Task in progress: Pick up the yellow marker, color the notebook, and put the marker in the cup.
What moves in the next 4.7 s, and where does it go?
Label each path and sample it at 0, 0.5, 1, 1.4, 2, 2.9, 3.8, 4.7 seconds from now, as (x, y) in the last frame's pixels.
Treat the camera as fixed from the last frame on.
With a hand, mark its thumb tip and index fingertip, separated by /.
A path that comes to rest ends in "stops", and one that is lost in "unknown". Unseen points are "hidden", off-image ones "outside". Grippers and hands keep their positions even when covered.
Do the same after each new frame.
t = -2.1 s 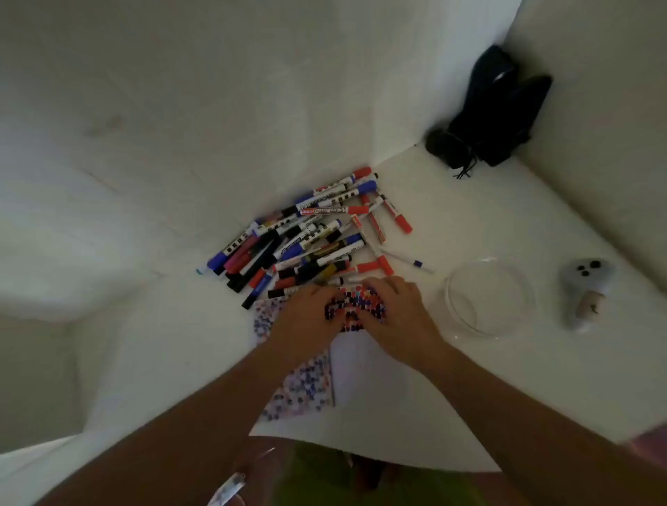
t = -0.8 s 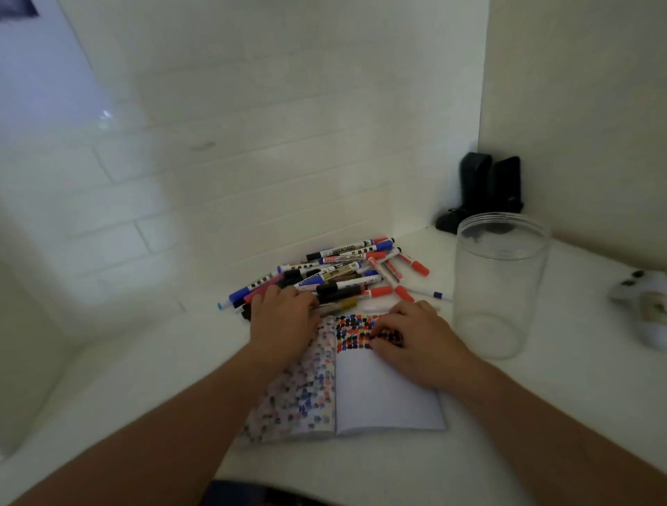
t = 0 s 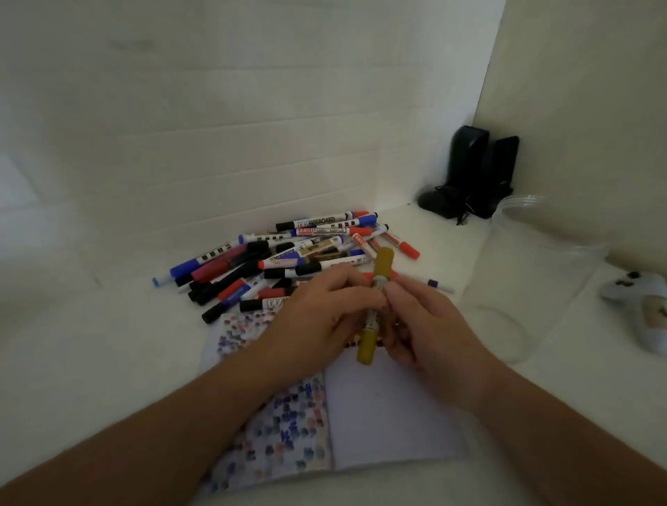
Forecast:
yellow marker: (375, 305) (394, 282) (398, 295) (421, 284) (389, 307) (388, 313) (384, 316) (399, 297)
left hand: (361, 302)/(385, 297) (372, 301)/(374, 295) (370, 314)/(373, 303) (332, 335)/(337, 330) (322, 346)/(337, 333) (324, 343)/(336, 340) (324, 342)/(338, 339) (292, 317)/(302, 289)
right hand: (386, 283)/(366, 289) (358, 282)/(377, 284) (360, 291)/(379, 298) (366, 284)/(369, 293) (341, 322)/(363, 327) (339, 327)/(363, 332) (335, 331)/(358, 335) (349, 304)/(361, 299)

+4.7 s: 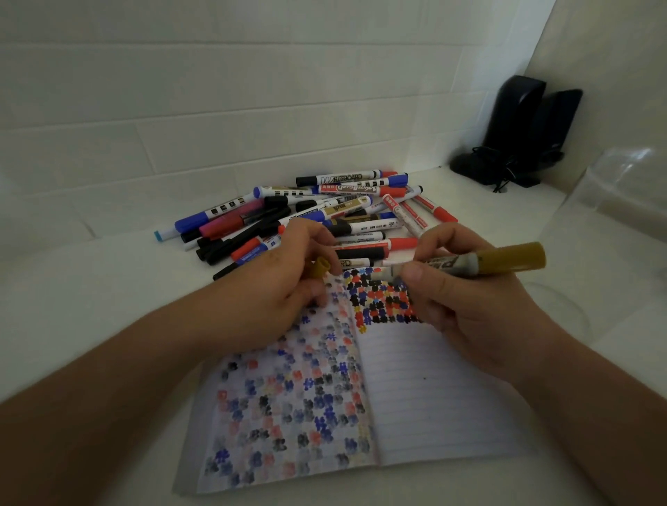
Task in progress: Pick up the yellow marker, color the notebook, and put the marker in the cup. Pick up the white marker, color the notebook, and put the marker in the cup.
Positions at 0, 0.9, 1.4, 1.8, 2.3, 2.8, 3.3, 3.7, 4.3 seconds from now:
yellow marker: (464, 265) (417, 265) (420, 261) (655, 109) (619, 250) (596, 263) (607, 257) stops
thin white marker with orange band: hidden hidden hidden (444, 271) (444, 271) (444, 271) (432, 265) (440, 233) (418, 279)
left hand: (321, 284)/(336, 250) (361, 293)/(359, 246) (363, 289)/(364, 239) (380, 313)/(390, 261) (365, 317)/(383, 273) (360, 309)/(379, 275) (361, 312)/(381, 291) (359, 301)/(376, 285) (381, 296)/(374, 277)
right hand: (405, 271)/(416, 265) (396, 251)/(399, 264) (400, 249)/(397, 264) (585, 154)/outside (643, 163)/outside (606, 183)/(661, 215) (445, 267)/(428, 244) (469, 258)/(446, 216) (384, 277)/(394, 278)

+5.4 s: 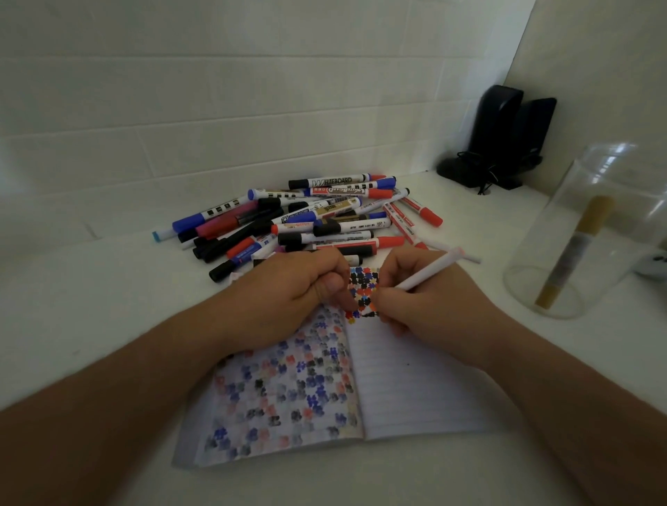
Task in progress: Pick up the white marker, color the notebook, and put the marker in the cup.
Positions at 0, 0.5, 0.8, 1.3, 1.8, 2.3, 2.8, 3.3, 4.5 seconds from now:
thin white marker with orange band: (419, 278) (416, 281) (412, 283) (412, 285) (411, 285) (414, 285) (448, 250) (413, 260) (395, 252)
left hand: (342, 274)/(349, 289) (356, 291)/(346, 288) (354, 288)/(346, 287) (356, 289)/(345, 288) (355, 288)/(345, 287) (356, 286)/(348, 287) (339, 263)/(343, 267) (347, 273)/(356, 254) (350, 274)/(352, 260)
right hand: (374, 294)/(383, 298) (371, 295)/(389, 305) (372, 300)/(393, 306) (371, 301)/(390, 309) (371, 299)/(390, 307) (374, 299)/(393, 307) (410, 247)/(421, 252) (420, 258)/(406, 254) (402, 245)/(387, 248)

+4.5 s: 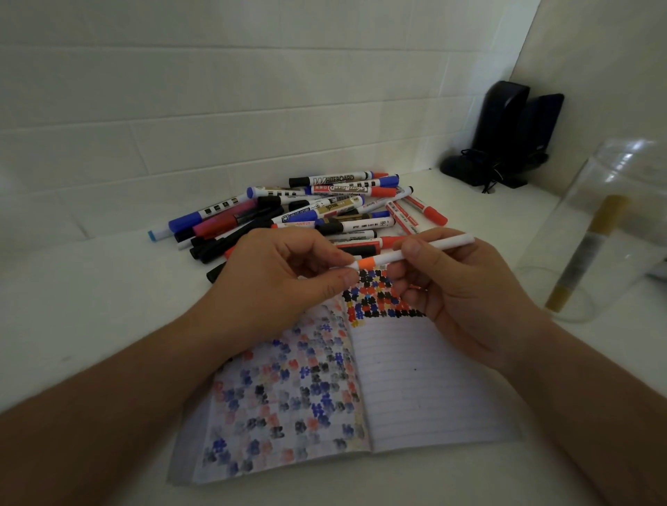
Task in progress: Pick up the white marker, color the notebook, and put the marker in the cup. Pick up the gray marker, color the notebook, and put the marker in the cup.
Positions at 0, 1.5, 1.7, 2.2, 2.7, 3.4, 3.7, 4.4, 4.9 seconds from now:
thin white marker with orange band: (401, 254) outside (621, 231) (599, 254) (579, 274) stops
gray whiteboard marker with black cap: (353, 262) (353, 262) (353, 262) (353, 262) (320, 261) (439, 271) (427, 274) (482, 251) (449, 278)
left hand: (355, 277)/(357, 261) (375, 328)/(388, 307) (369, 322)/(381, 309) (281, 245)/(283, 230) (289, 251)/(284, 250) (372, 275)/(390, 272) (378, 288)/(398, 287) (369, 325)/(353, 256) (364, 344)/(365, 302)
right hand: (409, 246)/(393, 249) outside outside (564, 185)/(554, 190) (390, 256)/(384, 254) (362, 253)/(357, 221) (370, 252)/(354, 256) (427, 220)/(417, 252) (385, 297)/(399, 299)

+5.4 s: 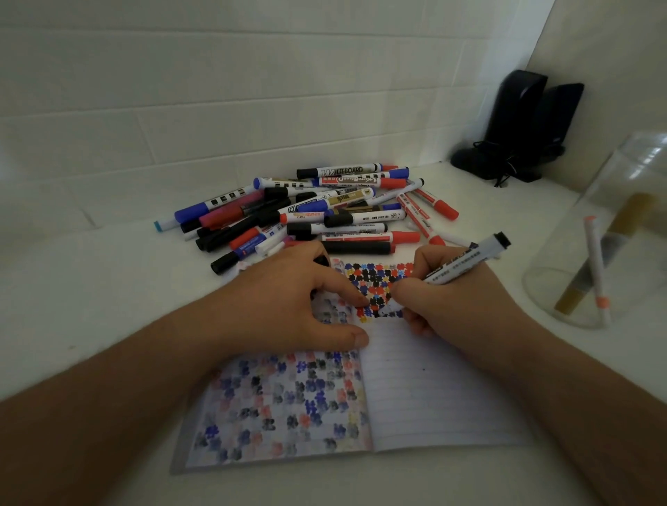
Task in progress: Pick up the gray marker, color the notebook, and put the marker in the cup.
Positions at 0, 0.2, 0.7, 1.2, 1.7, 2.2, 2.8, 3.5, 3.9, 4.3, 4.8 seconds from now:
gray whiteboard marker with black cap: (448, 271) (443, 277) (442, 277) (443, 276) (445, 275) (473, 248) (450, 250) (420, 246) (418, 246) (437, 230) outside
left hand: (369, 340)/(371, 299) (371, 339)/(370, 298) (371, 340)/(371, 299) (370, 339)/(372, 298) (372, 338)/(371, 300) (332, 271)/(342, 245) (345, 269)/(360, 245) (350, 259)/(370, 250) (354, 269)/(365, 230) (373, 263)/(384, 231) (377, 303)/(413, 278)
right hand: (392, 288)/(413, 297) (389, 293)/(408, 300) (391, 296)/(412, 301) (390, 294)/(409, 299) (393, 292)/(414, 298) (416, 247)/(423, 252) (434, 249)/(410, 245) (416, 242)/(399, 240) (414, 238)/(395, 239) (426, 220)/(419, 226) unknown

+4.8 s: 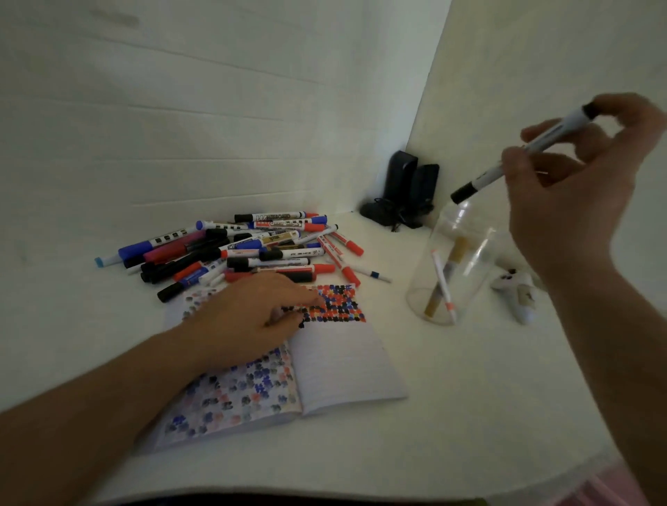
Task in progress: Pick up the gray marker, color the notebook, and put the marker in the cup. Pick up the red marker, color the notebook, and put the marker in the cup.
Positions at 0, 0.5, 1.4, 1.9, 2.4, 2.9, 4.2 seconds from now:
gray whiteboard marker with black cap: (524, 152) (450, 283) (445, 273) stops
red marker with red-and-white barrel: (340, 261) (340, 261) (343, 247) (326, 280) (333, 287) (358, 278) (349, 289)
left hand: (302, 312)/(327, 292) (302, 318)/(318, 308) (285, 292)/(296, 286) (314, 299)/(304, 281) (311, 294)/(302, 295) (303, 327)/(302, 311) (303, 337)/(304, 312)
right hand: (522, 151)/(594, 111) (465, 209)/(475, 236) (343, 258)/(350, 241) (302, 278)/(304, 284) (306, 287)/(317, 291) (321, 289)/(333, 290) (319, 301)/(334, 305)

